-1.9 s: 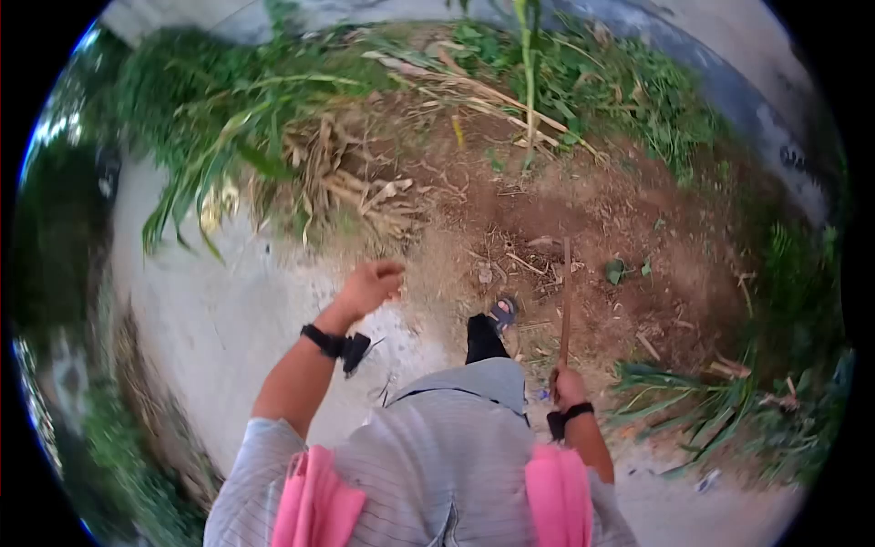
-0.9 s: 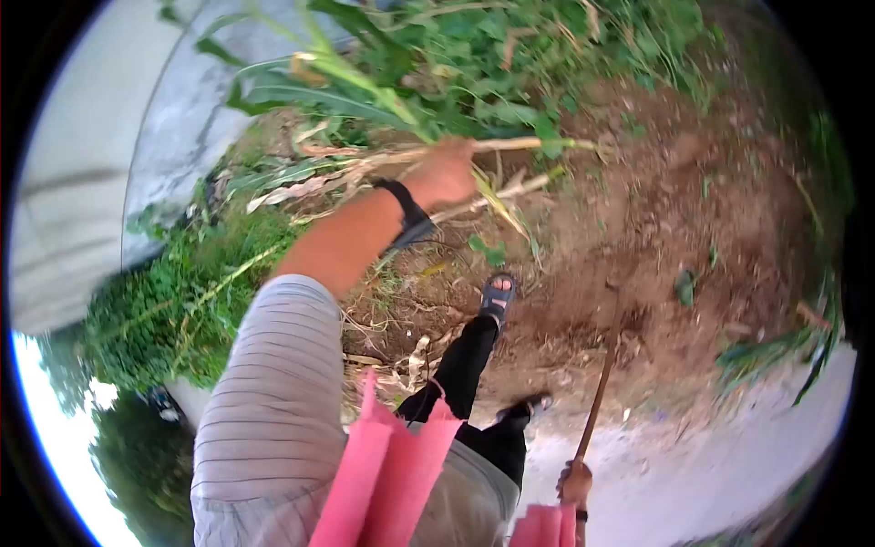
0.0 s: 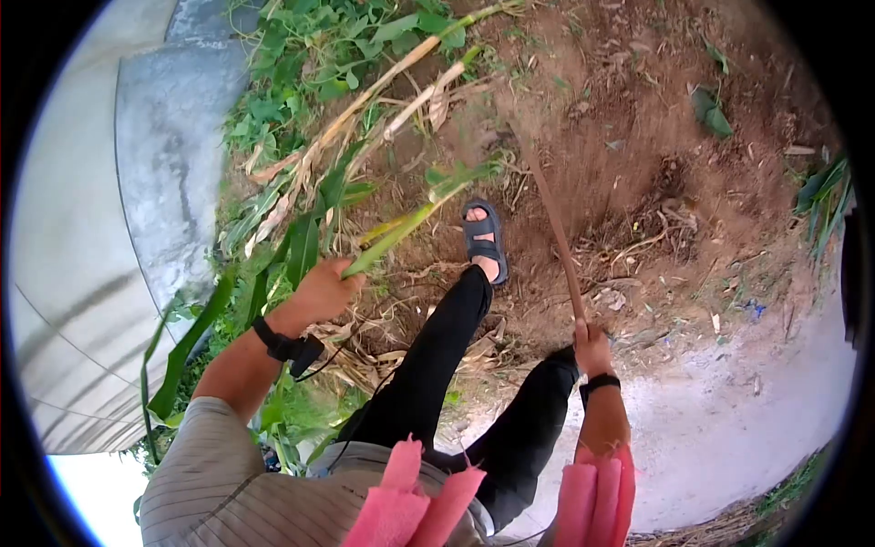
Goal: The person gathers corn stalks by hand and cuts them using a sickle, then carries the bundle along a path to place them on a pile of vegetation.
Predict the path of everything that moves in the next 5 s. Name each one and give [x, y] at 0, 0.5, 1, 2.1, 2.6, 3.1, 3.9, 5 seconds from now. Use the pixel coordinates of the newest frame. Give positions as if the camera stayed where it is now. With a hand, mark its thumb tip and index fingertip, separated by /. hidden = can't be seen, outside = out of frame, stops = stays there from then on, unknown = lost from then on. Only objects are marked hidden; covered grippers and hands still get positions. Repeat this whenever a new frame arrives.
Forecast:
long-handled sickle: [554, 226] [599, 275] [648, 194] [337, 27] [266, 101] [257, 91] [283, 60] [575, 1]
bundle of green and dry corn stalks: [349, 271] [410, 330] [251, 320] [265, 278] [287, 294] [240, 227] [344, 204] outside
left hand: [362, 279]/[355, 282] [411, 335]/[402, 333] [274, 339]/[271, 337] [254, 291]/[260, 289] [248, 280]/[255, 283] [220, 232]/[225, 200] [295, 209]/[304, 216] [296, 21]/[290, 42]
right hand: [578, 321]/[577, 336] [618, 382]/[614, 398] [634, 347]/[619, 363] [382, 56]/[421, 58] [285, 121]/[299, 115] [231, 87]/[236, 90] [146, 107]/[147, 111] [551, 106]/[541, 131]

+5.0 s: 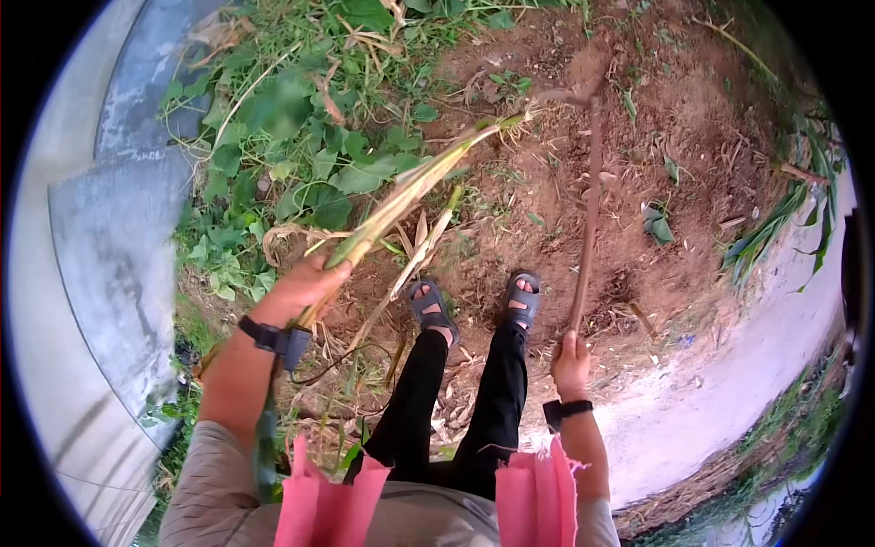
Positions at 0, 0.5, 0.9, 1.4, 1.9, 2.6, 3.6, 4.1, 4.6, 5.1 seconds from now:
long-handled sickle: [593, 205] [543, 221] [531, 182] [533, 200] [541, 273] [576, 277] [284, 347] [333, 391] [387, 365] [344, 316]
bundle of green and dry corn stalks: [353, 249] [354, 267] [385, 288] [386, 283] [357, 337] [341, 453] [357, 493] [309, 444] [324, 386] [314, 382]
left hand: [351, 263]/[343, 282] [347, 286]/[335, 301] [384, 304]/[371, 319] [396, 293]/[385, 311] [367, 356]/[355, 361] [351, 468]/[346, 459] [368, 486]/[369, 473] [322, 427]/[303, 394] [332, 380]/[328, 351] [316, 383]/[315, 373]
right hand: [571, 332]/[560, 343] [541, 298]/[535, 306] [531, 279]/[534, 278] [535, 280]/[525, 297] [524, 362]/[530, 366] [592, 399]/[582, 418] [321, 373]/[344, 360] [402, 499]/[413, 495] [443, 489]/[456, 486] [411, 488]/[430, 483]

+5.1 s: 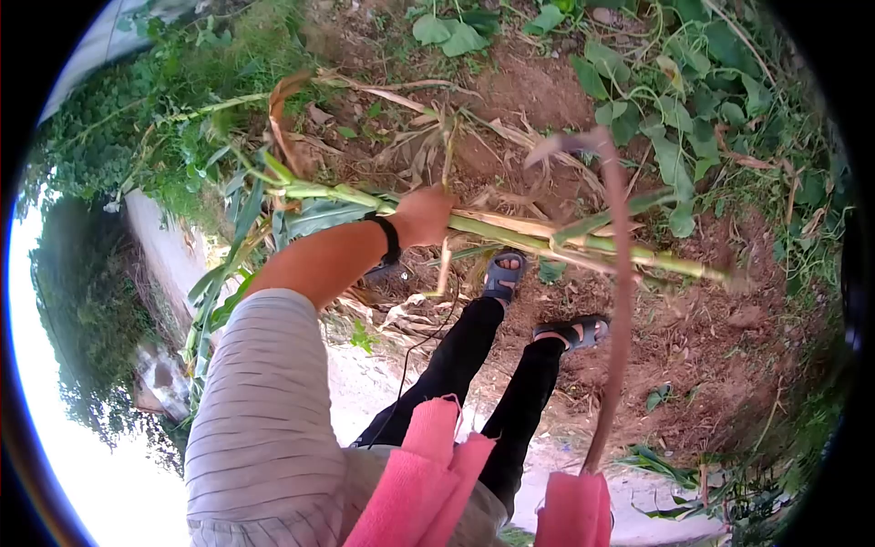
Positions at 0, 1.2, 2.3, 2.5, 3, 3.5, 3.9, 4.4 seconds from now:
long-handled sickle: [623, 280] [779, 414] [663, 347] [704, 354] [684, 351] [654, 344] [612, 369] [608, 492]
bundle of green and dry corn stalks: [437, 216] [412, 426] [531, 311] [547, 329] [547, 330] [632, 234] [606, 272] [529, 417]
left hand: [441, 223]/[449, 209] [391, 442]/[382, 429] [524, 317]/[530, 297] [534, 334]/[539, 313] [527, 339]/[536, 318] [623, 232]/[633, 217] [596, 272]/[608, 256] [496, 435]/[510, 416]
right hand: [573, 505]/[575, 502] outside [606, 485]/[605, 490] [651, 441]/[645, 448] [643, 421]/[636, 425] [600, 400]/[589, 403] [550, 426]/[547, 424] [533, 515]/[521, 516]

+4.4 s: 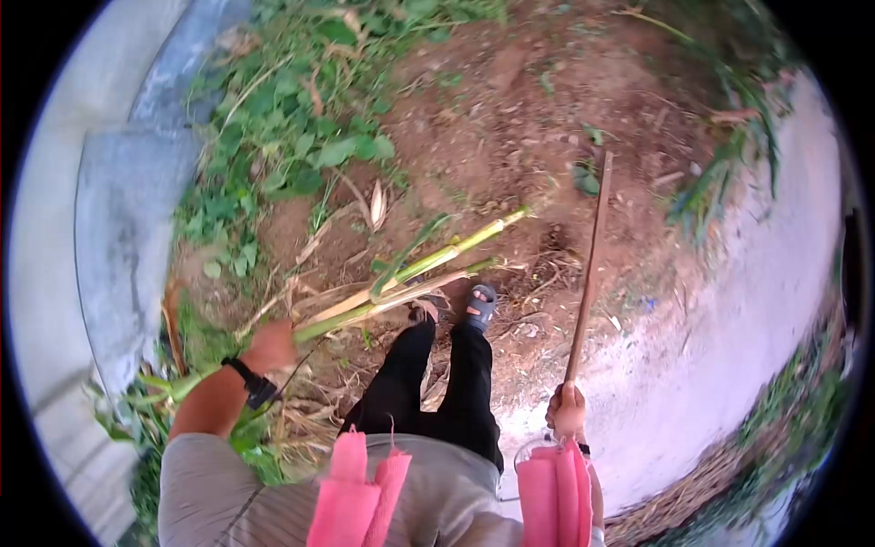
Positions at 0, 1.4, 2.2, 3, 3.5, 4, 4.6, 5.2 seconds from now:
long-handled sickle: [593, 267] [644, 501] [700, 457] [783, 429] [787, 405] [809, 396] [824, 361] [831, 364]
bundle of green and dry corn stalks: [314, 324] [762, 342] [805, 339] [820, 345] hidden hidden hidden hidden
left hand: [290, 346]/[287, 332] [744, 376]/[726, 379] [806, 341]/[800, 338] [820, 352]/[820, 345] unknown
right hand: [571, 382]/[560, 396] [620, 509]/[617, 512] [691, 460]/[691, 457] [777, 434]/[777, 433] [786, 406]/[786, 408] [806, 396]/[807, 395] [823, 363]/[824, 363] [831, 363]/[832, 362]

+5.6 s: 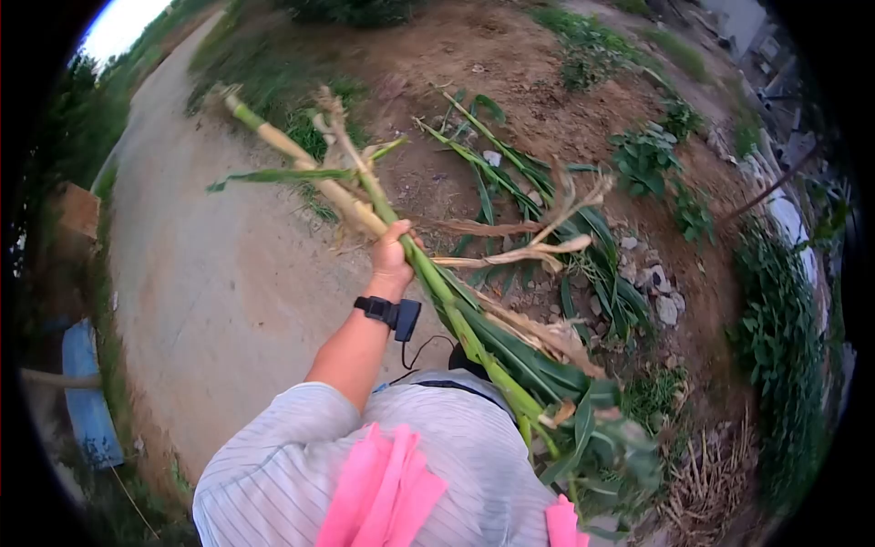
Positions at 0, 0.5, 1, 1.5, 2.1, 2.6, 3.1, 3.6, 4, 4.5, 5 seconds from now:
long-handled sickle: [579, 449] [599, 402] [616, 353] [522, 409] [369, 443] [333, 482] outside outside outside outside outside
bundle of green and dry corn stalks: [437, 280] [500, 176] [517, 129] [563, 279] [563, 279] [563, 279] [563, 279] hidden hidden hidden hidden
left hand: [406, 224]/[407, 228] [480, 131]/[479, 135] [505, 111]/[506, 123] [460, 178]/[458, 179] [494, 282]/[491, 282] [528, 393]/[531, 394] outside outside outside outside outside
right hand: [569, 498]/[558, 508] [616, 440]/[607, 448] [607, 393]/[601, 404] [478, 433]/[463, 434] [316, 406]/[308, 408] [329, 467]/[322, 463] outside outside outside outside outside

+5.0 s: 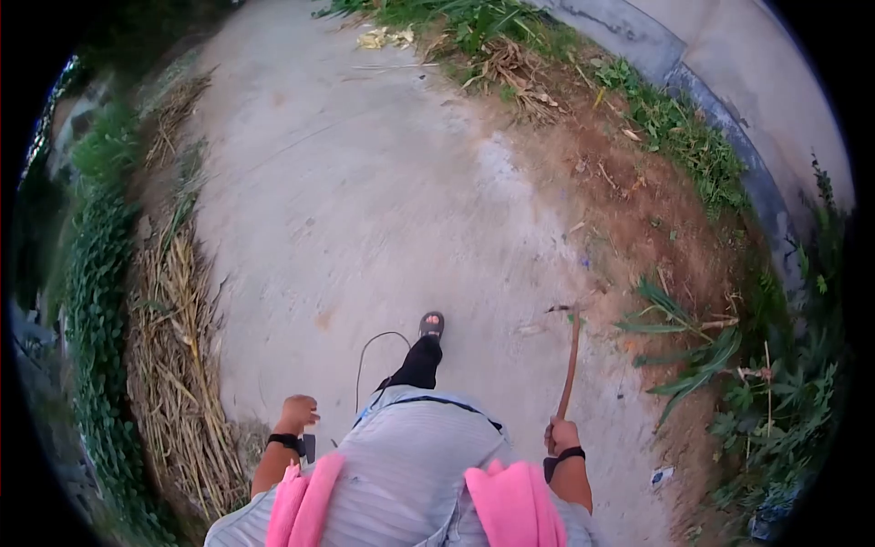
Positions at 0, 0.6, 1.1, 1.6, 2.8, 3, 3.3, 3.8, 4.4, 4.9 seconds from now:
long-handled sickle: [570, 366] [559, 257] [559, 92] [551, 65] [548, 63] [547, 65] [545, 70] [570, 55] [524, 30] [505, 17]
leafy green corn stalk: [465, 16] [465, 16] [465, 16] [465, 16] [491, 21] [489, 19] [469, 34] [440, 42] [399, 41] [366, 43]
left hand: [315, 418]/[312, 411] [429, 100]/[428, 104] [422, 53]/[422, 57] outside/[501, 0] [525, 9]/[523, 9] [523, 8]/[520, 8] [506, 8]/[505, 10] [472, 0]/[473, 2] [430, 1]/[428, 3] [391, 6]/[391, 8]
right hand: [552, 419]/[548, 428] [548, 288]/[551, 294] [558, 108]/[556, 109] [546, 71]/[543, 71] [539, 66]/[533, 68] [537, 67]/[533, 69] [535, 67]/[530, 66] [559, 58]/[553, 56] [523, 37]/[521, 37] [501, 24]/[498, 24]

